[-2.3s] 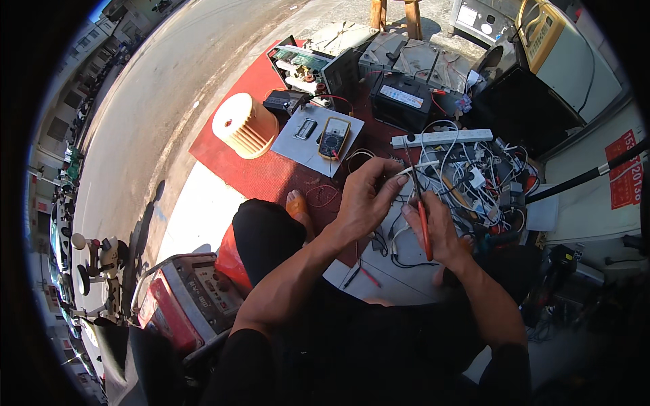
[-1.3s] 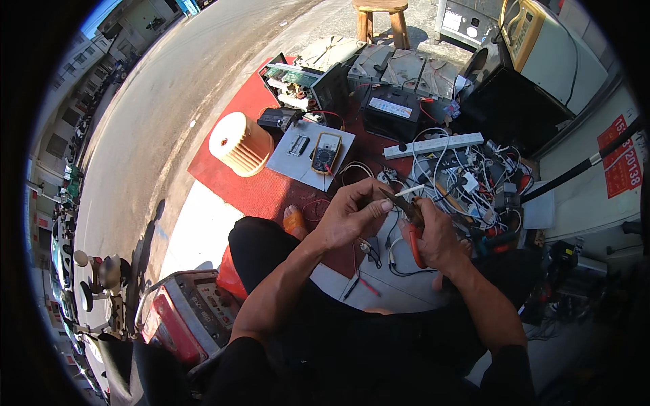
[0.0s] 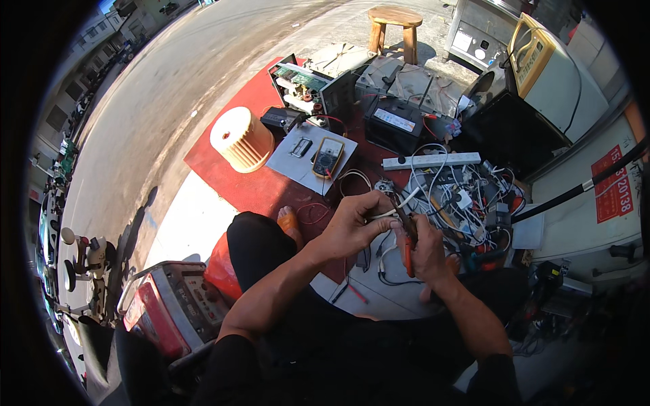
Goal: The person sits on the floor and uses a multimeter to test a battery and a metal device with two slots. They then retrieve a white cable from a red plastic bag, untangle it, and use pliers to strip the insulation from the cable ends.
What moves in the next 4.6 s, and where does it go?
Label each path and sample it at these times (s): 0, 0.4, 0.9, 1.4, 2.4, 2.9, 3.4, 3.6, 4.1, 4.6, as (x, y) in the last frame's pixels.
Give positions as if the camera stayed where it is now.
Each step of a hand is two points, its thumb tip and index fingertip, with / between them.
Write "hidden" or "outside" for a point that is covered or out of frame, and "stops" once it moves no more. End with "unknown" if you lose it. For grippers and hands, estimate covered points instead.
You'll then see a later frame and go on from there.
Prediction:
orange-handled scissors: (406, 229) (407, 234) (408, 229) (406, 225) (410, 232) (412, 223) (418, 213) (413, 223) (410, 225) (417, 224)
white cable with connectors: (389, 214) (393, 217) (394, 205) (391, 193) (388, 199) (397, 194) (395, 195) (392, 195) (397, 200) (399, 200)
left hand: (395, 220)/(389, 218) (391, 224)/(390, 219) (392, 210)/(391, 218) (390, 189)/(398, 204) (395, 211)/(389, 202) (400, 205)/(389, 202) (395, 200)/(394, 195) (392, 201)/(392, 194) (395, 204)/(397, 195) (401, 200)/(402, 207)
right hand: (396, 231)/(410, 227) (399, 236)/(412, 228) (399, 238)/(413, 232) (394, 241)/(396, 242) (393, 240)/(398, 237) (396, 231)/(397, 234) (404, 220)/(403, 220) (398, 230)/(404, 224) (395, 232)/(401, 226) (402, 229)/(409, 222)

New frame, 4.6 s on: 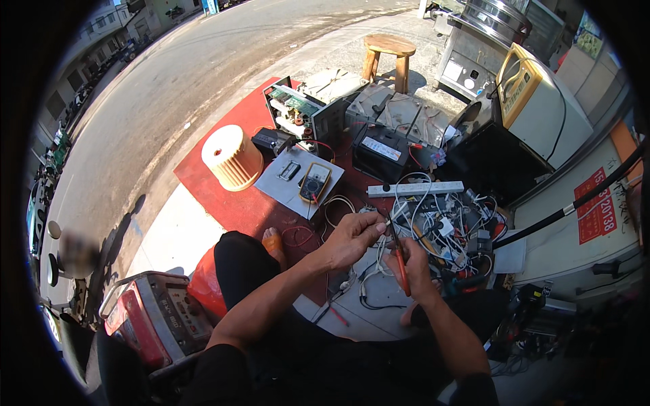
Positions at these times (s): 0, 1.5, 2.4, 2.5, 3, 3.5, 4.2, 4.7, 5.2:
orange-handled scissors: (398, 251) (390, 247) (465, 211) (413, 239) (389, 252) (393, 259) (479, 204) (433, 220) (417, 227)
white cable with connectors: (382, 227) (374, 224) (375, 217) (371, 215) (377, 220) (371, 236) (367, 245) (374, 236) (382, 245)
left hand: (384, 227)/(384, 234) (372, 225)/(374, 233) (370, 220)/(377, 220) (371, 218)/(377, 217) (371, 228)/(369, 225) (374, 239)/(370, 241) (374, 251)/(371, 247) (372, 242)/(377, 241) (380, 250)/(382, 251)
right hand: (384, 255)/(391, 248) (383, 253)/(391, 243) (450, 222)/(452, 215) (403, 247)/(407, 239) (382, 259)/(392, 254) (388, 267)/(392, 251) (455, 212)/(453, 203) (412, 231)/(411, 223) (394, 241)/(397, 227)

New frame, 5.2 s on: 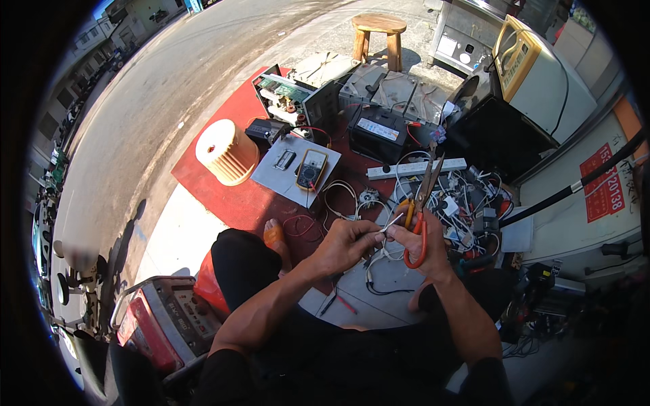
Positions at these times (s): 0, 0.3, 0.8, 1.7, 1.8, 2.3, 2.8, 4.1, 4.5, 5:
orange-handled scissors: (418, 211) (431, 207) (421, 211) (414, 213) (416, 212) (426, 213) (427, 208) (421, 211) (413, 218) (425, 219)
left hand: (381, 237)/(383, 237) (381, 238)/(380, 237) (382, 240)/(383, 251) (384, 244)/(377, 242) (381, 239)/(378, 241) (380, 236)/(378, 243) (384, 243)/(378, 242) (388, 246)/(383, 244) (387, 246)/(386, 237) (384, 240)/(384, 238)

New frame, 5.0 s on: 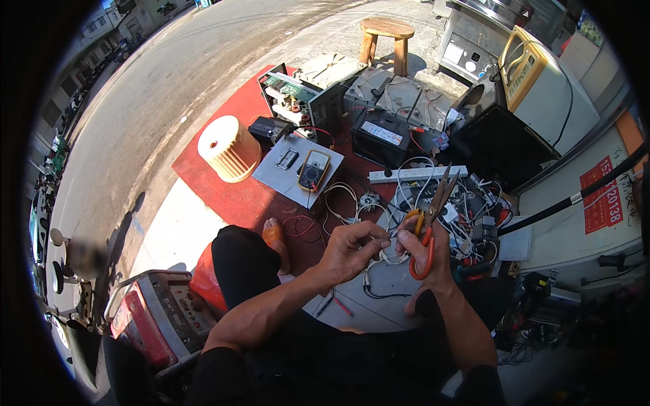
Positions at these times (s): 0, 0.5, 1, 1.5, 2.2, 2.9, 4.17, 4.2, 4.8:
orange-handled scissors: (428, 224) (419, 221) (414, 218) (410, 219) (406, 235) (381, 254) (486, 218) (487, 219) (509, 222)
white cable with connectors: (389, 241) (387, 243) (385, 241) (384, 240) (355, 212) (359, 218) (351, 223) (351, 223) (365, 263)
left hand: (385, 244)/(386, 241) (384, 243)/(382, 237) (385, 246)/(382, 243) (383, 242)/(393, 238) (351, 209)/(344, 196) (358, 221)/(351, 215) (345, 210)/(343, 208) (344, 209)/(342, 207) (370, 283)/(371, 277)
right hand: (402, 234)/(408, 224) (398, 231)/(403, 223) (397, 235)/(398, 228) (395, 238)/(396, 230) (397, 236)/(391, 245) (368, 260)/(382, 272) (477, 211)/(468, 221) (478, 211)/(469, 221) (498, 214)/(487, 218)

